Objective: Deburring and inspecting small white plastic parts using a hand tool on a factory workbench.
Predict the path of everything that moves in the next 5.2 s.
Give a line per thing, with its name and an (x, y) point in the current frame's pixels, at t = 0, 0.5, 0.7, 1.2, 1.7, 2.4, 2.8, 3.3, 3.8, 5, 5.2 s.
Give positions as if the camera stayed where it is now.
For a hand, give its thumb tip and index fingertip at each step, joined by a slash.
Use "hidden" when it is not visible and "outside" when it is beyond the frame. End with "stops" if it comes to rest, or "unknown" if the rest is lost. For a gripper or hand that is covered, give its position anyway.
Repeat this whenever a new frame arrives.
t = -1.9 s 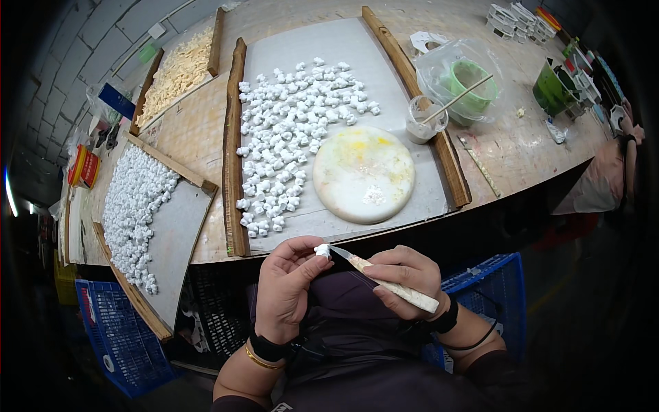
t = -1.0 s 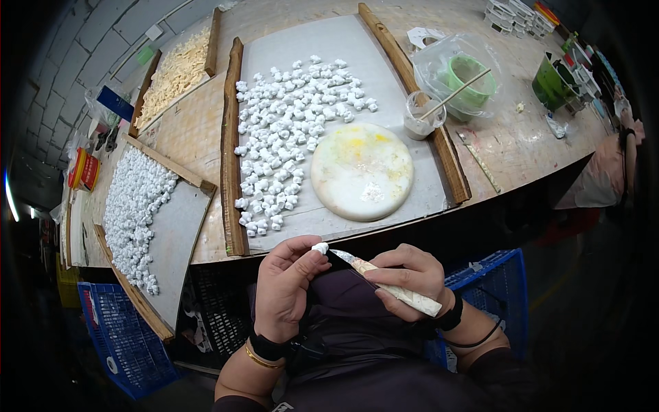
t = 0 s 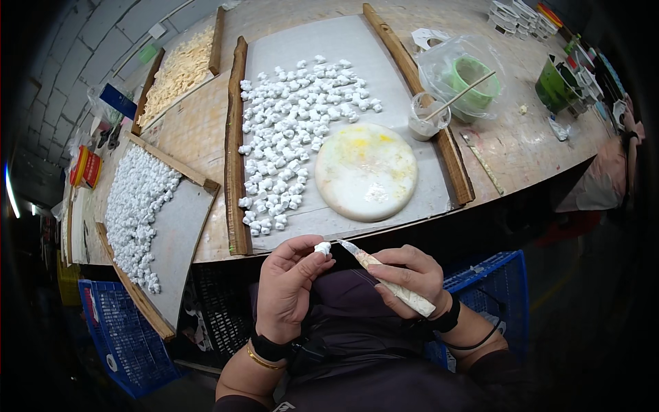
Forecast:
deburring knife with white wrapped handle: (390, 280) (387, 281) (390, 278) (402, 277) (401, 268) (403, 267) (393, 275) (406, 270) (404, 269) (379, 288) (379, 288)
small white plastic part: (323, 247) (319, 245) (305, 224) (307, 216) stops
small white plastic part: hidden hidden hidden hidden hidden hidden hidden (156, 286) (152, 287) (257, 276) (260, 273)
left hand: (319, 254)/(318, 239) (315, 251)/(313, 238) (306, 233)/(299, 223) (278, 237)/(272, 217) (158, 281)/(149, 274) (159, 275)/(153, 271) (160, 280)/(159, 274) (162, 302)/(155, 295) (157, 288)/(153, 281) (251, 278)/(264, 267) (254, 275)/(267, 266)
right hand: (380, 283)/(372, 268) (376, 284)/(369, 269) (378, 282)/(372, 267) (391, 281)/(388, 263) (394, 271)/(389, 250) (394, 271)/(390, 251) (384, 282)/(380, 259) (398, 276)/(392, 250) (396, 272)/(391, 250) (367, 292)/(363, 276) (365, 294)/(361, 276)

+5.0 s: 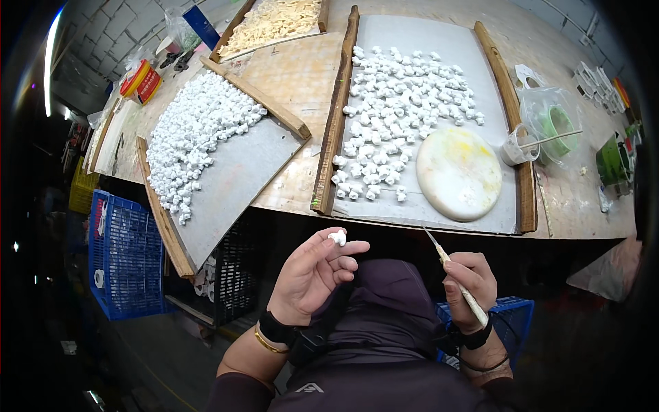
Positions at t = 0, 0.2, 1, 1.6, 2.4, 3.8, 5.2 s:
deburring knife with white wrapped handle: (457, 281) (458, 282) (492, 241) (494, 239) (460, 283) (453, 286) (453, 288)
small white plastic part: (338, 238) (342, 235) (372, 245) (380, 246) (408, 237) (411, 239) (415, 241)
left hand: (326, 239)/(344, 232) (331, 237)/(348, 231) (364, 249)/(364, 235) (370, 249)/(369, 238) (401, 242)/(401, 229) (403, 241)/(404, 232) (409, 243)/(408, 235)
right hand: (444, 283)/(447, 266) (443, 283)/(445, 266) (479, 229)/(483, 217) (479, 232)/(481, 219) (443, 283)/(445, 267) stops

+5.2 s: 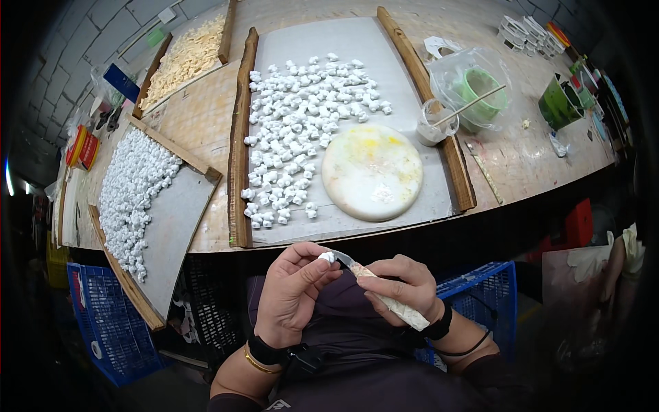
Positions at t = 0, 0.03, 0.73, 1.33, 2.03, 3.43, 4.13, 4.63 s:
deburring knife with white wrapped handle: (383, 294) (383, 292) (396, 283) (406, 280) (419, 264) (411, 275) (396, 281) (425, 235)
small white plastic part: (326, 257) (329, 257) (306, 235) (300, 152) hidden hidden hidden hidden
small white plastic part: hidden hidden hidden hidden (153, 239) (192, 246) (262, 258) (307, 259)
left hand: (322, 260)/(322, 251) (322, 260)/(322, 251) (302, 239)/(300, 229) (311, 157)/(302, 148) (158, 242)/(149, 239) (191, 257)/(188, 233) (264, 267)/(263, 246) (304, 263)/(307, 249)
right hand: (371, 287)/(361, 281) (371, 286)/(361, 280) (381, 281)/(378, 269) (392, 278)/(391, 265) (395, 262)/(391, 243) (397, 275)/(393, 256) (378, 283)/(377, 264) (409, 228)/(412, 213)

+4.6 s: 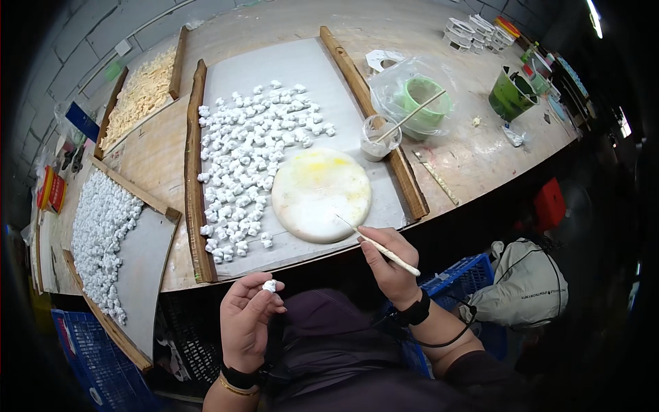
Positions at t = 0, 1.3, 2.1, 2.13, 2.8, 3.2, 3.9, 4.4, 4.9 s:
deburring knife with white wrapped handle: (381, 248) (380, 249) (376, 269) (375, 273) (362, 302) (364, 302) (359, 303) (347, 309) (348, 307)
small white plastic part: (270, 286) (281, 281) (300, 276) (300, 277) (297, 281) (296, 280) (289, 279) stops
left hand: (267, 290)/(269, 277) (281, 289)/(279, 273) (291, 281)/(293, 270) (290, 281)/(293, 270) (288, 283)/(291, 275) (288, 284)/(289, 274) (284, 285)/(281, 273) stops
right hand: (364, 243)/(364, 230) (365, 246)/(363, 233) (365, 271)/(351, 260) (363, 276)/(350, 264) (347, 306)/(336, 291) (347, 305)/(337, 291) (345, 304)/(336, 292) (336, 306)/(324, 300) (336, 305)/(325, 296)

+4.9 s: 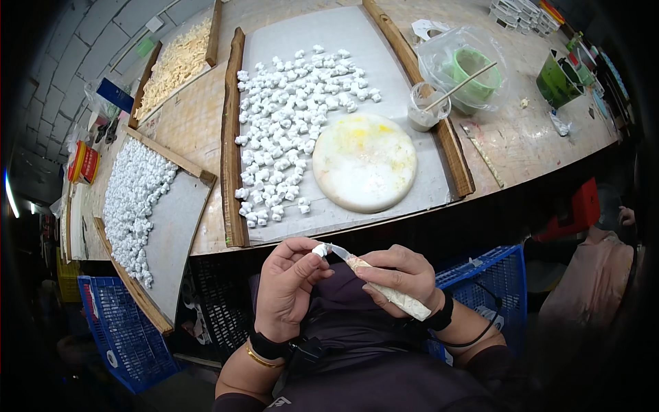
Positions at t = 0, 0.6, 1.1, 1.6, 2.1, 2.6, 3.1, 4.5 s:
deburring knife with white wrapped handle: (381, 284) (381, 288) (378, 282) (378, 281) (376, 280) (372, 278) (352, 282) (366, 277)
small white plastic part: (320, 250) (319, 252) (315, 251) (275, 240) (272, 238) (276, 227) (290, 240) (292, 234)
left hand: (313, 256)/(314, 244) (312, 257)/(312, 245) (312, 259)/(309, 244) (273, 248)/(265, 232) (262, 243)/(264, 233) (264, 228)/(267, 220) (284, 243)/(283, 230) (291, 243)/(284, 225)
right hand: (368, 281)/(359, 271) (367, 284)/(358, 275) (368, 277)/(358, 271) (368, 276)/(358, 270) (365, 275)/(355, 268) (361, 273)/(351, 266) (346, 284)/(333, 273) (354, 272)/(346, 265)

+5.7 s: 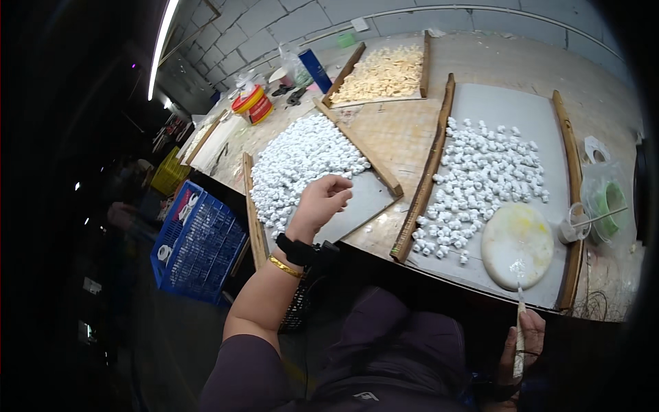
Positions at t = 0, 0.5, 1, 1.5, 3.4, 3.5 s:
deburring knife with white wrapped handle: (520, 332) (525, 331) (534, 323) (534, 311) (517, 309) (519, 308)
small white plastic part: hidden hidden (273, 232) (278, 221) (394, 278) (395, 278)
left hand: (351, 193)/(350, 187) (282, 235)/(281, 225) (268, 234)/(273, 226) (277, 224)/(277, 214) (388, 276)/(397, 268) (389, 276)/(398, 269)
right hand: (516, 331)/(521, 316) (522, 323)/(528, 309) (526, 314)/(531, 301) (533, 302)/(531, 289) (513, 297)/(518, 285) (514, 297)/(518, 285)

